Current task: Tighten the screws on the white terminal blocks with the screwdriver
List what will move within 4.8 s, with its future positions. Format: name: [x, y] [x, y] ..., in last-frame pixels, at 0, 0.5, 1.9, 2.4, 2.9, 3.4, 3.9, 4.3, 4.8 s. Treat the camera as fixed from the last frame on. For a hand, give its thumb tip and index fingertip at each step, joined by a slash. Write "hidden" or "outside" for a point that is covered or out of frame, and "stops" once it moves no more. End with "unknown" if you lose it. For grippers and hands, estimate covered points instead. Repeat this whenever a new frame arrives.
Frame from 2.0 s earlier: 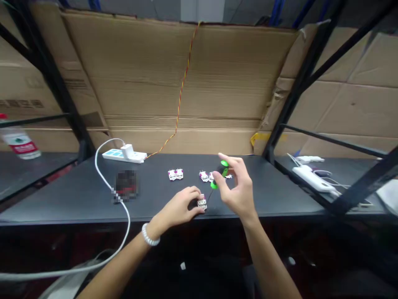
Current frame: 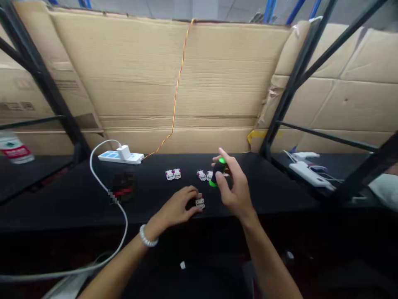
green and black screwdriver: [215, 179] [213, 178] [237, 170] [245, 168] [225, 172] [208, 178] stops
white and purple terminal block: [200, 202] [198, 201] [199, 194] [197, 201] stops
left hand: [203, 209]/[203, 203] [201, 207]/[201, 201] [203, 194]/[205, 197] [206, 192]/[203, 195] [192, 206]/[204, 200] stops
right hand: [218, 173]/[215, 150] [217, 171]/[217, 149] [243, 162]/[248, 141] [251, 159]/[257, 140] [229, 163]/[233, 148] [207, 172]/[210, 156] [204, 175]/[207, 158] stops

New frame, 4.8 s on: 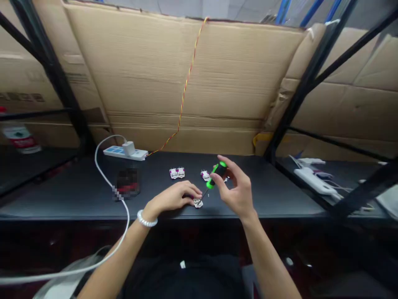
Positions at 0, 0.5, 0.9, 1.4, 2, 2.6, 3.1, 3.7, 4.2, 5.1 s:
green and black screwdriver: [213, 180] [213, 180] [213, 181] [206, 182] [205, 180] [202, 176] [201, 170] [200, 170] [202, 173] [202, 176]
right hand: [212, 175]/[216, 157] [212, 175]/[217, 158] [212, 175]/[216, 158] [208, 175]/[203, 160] [209, 170]/[204, 153] [202, 170]/[198, 156] [204, 169]/[198, 152] [205, 170]/[201, 155] [205, 167]/[202, 151] [203, 168]/[200, 154]

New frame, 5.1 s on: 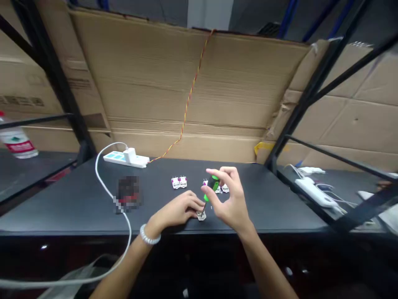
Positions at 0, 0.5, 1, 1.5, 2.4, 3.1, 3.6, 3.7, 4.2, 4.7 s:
green and black screwdriver: [209, 194] [211, 192] [210, 192] [210, 193] [212, 192] [215, 191] [231, 191] [231, 191] [235, 192] [253, 188]
left hand: [200, 216]/[204, 219] [200, 219]/[205, 220] [201, 218]/[205, 220] [201, 217]/[204, 221] [200, 216]/[207, 218] [200, 215]/[208, 216] [201, 221]/[212, 210] [203, 223]/[214, 212] [201, 220]/[213, 212] [205, 217]/[213, 216]
right hand: [210, 185]/[207, 170] [215, 183]/[210, 165] [214, 184]/[211, 164] [210, 185]/[207, 169] [219, 185]/[215, 166] [221, 184]/[221, 163] [231, 181]/[238, 174] [231, 182]/[238, 176] [236, 183]/[244, 176] [257, 178]/[267, 173]

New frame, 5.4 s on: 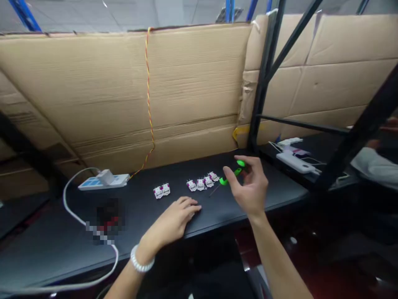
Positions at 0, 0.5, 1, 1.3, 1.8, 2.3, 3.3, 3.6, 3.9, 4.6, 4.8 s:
green and black screwdriver: [226, 178] [228, 178] [227, 179] [227, 179] [227, 179] [228, 178] [227, 179] [227, 180] [226, 180] [218, 181] [211, 185]
white and purple terminal block: [190, 215] [192, 214] hidden hidden hidden [182, 191] stops
white and purple terminal block: [165, 189] [165, 189] [165, 189] [165, 189] [165, 189] [165, 189] [165, 189] [165, 189] [165, 189] [166, 208] [167, 212]
left hand: [192, 214]/[204, 211] [189, 213]/[200, 213] [192, 218]/[204, 214] [191, 214]/[201, 211] [183, 196]/[191, 195] [183, 195]/[190, 190] [185, 196]/[192, 183] [186, 195]/[192, 183] [186, 194]/[190, 181] [162, 219]/[175, 200] [162, 220]/[174, 207]
right hand: [225, 168]/[233, 160] [227, 167]/[233, 159] [225, 168]/[231, 159] [226, 168]/[232, 159] [226, 168]/[232, 159] [227, 167]/[233, 159] [226, 167]/[232, 159] [225, 168]/[231, 159] [225, 168]/[231, 160] [219, 174]/[224, 159] [213, 178]/[216, 161]

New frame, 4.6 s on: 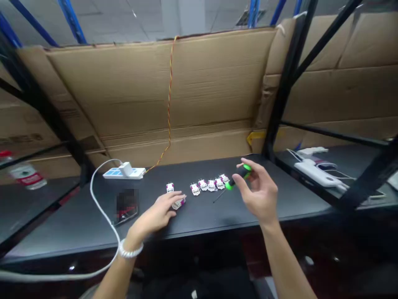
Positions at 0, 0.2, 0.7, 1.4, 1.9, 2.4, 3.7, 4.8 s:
green and black screwdriver: [232, 183] [224, 185] [214, 190] [213, 191] [211, 192] [206, 194] [204, 192] [201, 192]
white and purple terminal block: [178, 203] [178, 206] [195, 215] stops
left hand: [172, 213]/[186, 197] [173, 214]/[185, 203] [198, 220]/[204, 209] stops
right hand: [233, 175]/[239, 162] [226, 179]/[230, 162] [215, 183]/[219, 166] [213, 183]/[216, 167] [212, 184]/[214, 168] [209, 190]/[204, 171] [201, 182]/[199, 170] [199, 183]/[196, 171]

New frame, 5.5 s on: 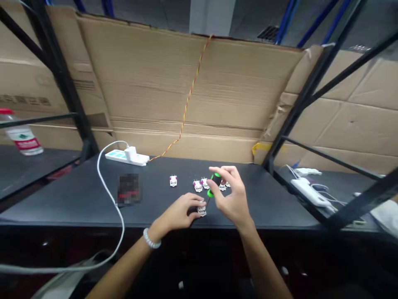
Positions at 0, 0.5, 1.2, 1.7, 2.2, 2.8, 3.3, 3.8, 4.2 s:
right hand: [212, 180]/[210, 168] [216, 179]/[213, 159] [213, 178]/[212, 170] [215, 178]/[211, 163] [209, 181]/[209, 166] [214, 179]/[211, 161] [213, 179]/[210, 162] stops

